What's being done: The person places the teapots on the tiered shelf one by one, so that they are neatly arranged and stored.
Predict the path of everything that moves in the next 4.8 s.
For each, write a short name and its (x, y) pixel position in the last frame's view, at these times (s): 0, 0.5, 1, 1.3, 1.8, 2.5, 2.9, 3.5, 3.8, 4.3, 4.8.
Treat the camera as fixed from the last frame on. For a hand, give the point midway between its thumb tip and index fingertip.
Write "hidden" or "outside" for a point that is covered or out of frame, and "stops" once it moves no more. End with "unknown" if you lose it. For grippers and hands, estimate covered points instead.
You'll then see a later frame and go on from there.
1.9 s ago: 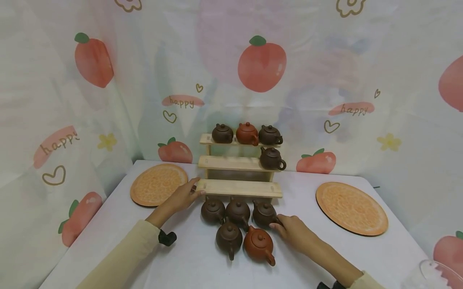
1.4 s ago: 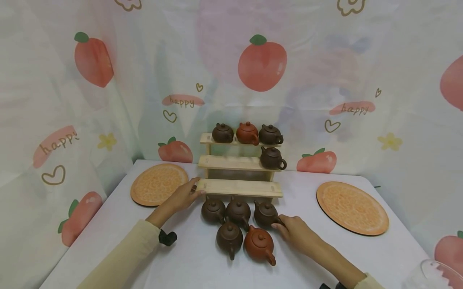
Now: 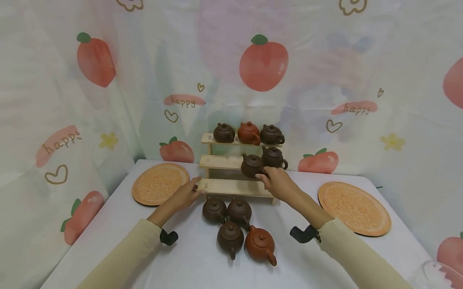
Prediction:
dark brown clay teapot: (252, 165) (249, 158) stops
red clay teapot: (260, 243) (260, 243) (260, 243) (260, 243) (260, 243) (260, 243) (259, 244) (266, 239) (268, 236) (268, 229) (267, 220)
right hand: (269, 179) (263, 169) (259, 166) (259, 167) (268, 182) (276, 245) (277, 260) (284, 255) (286, 251) (287, 244) (287, 232)

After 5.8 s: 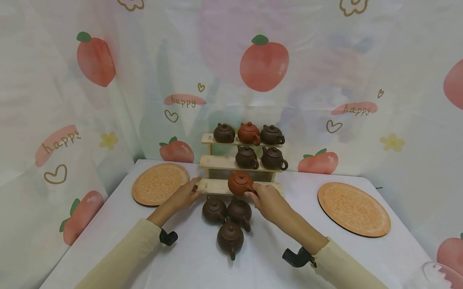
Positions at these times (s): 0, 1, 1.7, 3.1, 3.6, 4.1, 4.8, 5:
red clay teapot: (240, 184) (221, 157) stops
dark brown clay teapot: (239, 211) (239, 211) (239, 211) (239, 211) (241, 213) (241, 214) (257, 219) (260, 217)
right hand: (256, 196) (234, 167) (233, 166) (257, 226) (260, 227) (260, 227) (278, 232) (281, 230)

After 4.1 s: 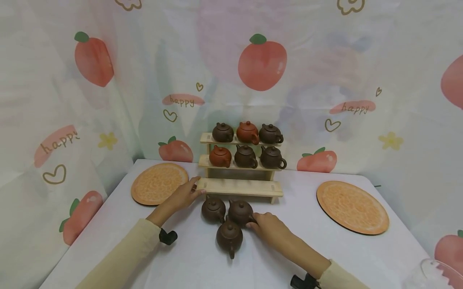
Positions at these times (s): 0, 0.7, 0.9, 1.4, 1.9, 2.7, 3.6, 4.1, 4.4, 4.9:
dark brown clay teapot: (240, 213) (256, 217) (259, 216) (268, 198) (274, 185) stops
right hand: (259, 226) (276, 230) (280, 229) (287, 213) (293, 199) (292, 198) (256, 239) (241, 261) (253, 252) (257, 248)

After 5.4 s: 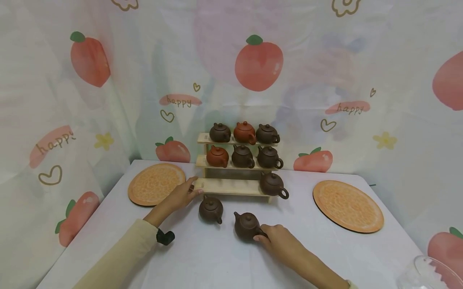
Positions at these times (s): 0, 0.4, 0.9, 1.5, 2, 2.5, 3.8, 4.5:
dark brown clay teapot: (247, 226) (248, 219) (246, 211) (244, 188) (241, 182) stops
right hand: (266, 239) (266, 232) (265, 223) (262, 201) (256, 193) (256, 193) (252, 212) (226, 222)

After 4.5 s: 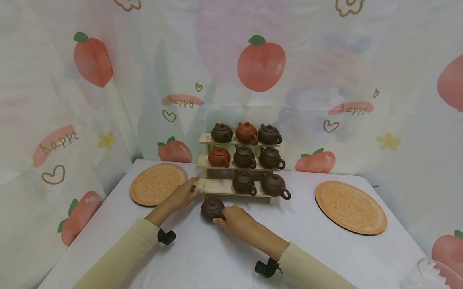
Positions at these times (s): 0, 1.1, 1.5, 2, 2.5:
dark brown clay teapot: (212, 210) (226, 213) (225, 202) (218, 189) hidden
right hand: (228, 222) (244, 223) (243, 214) (235, 200) unknown

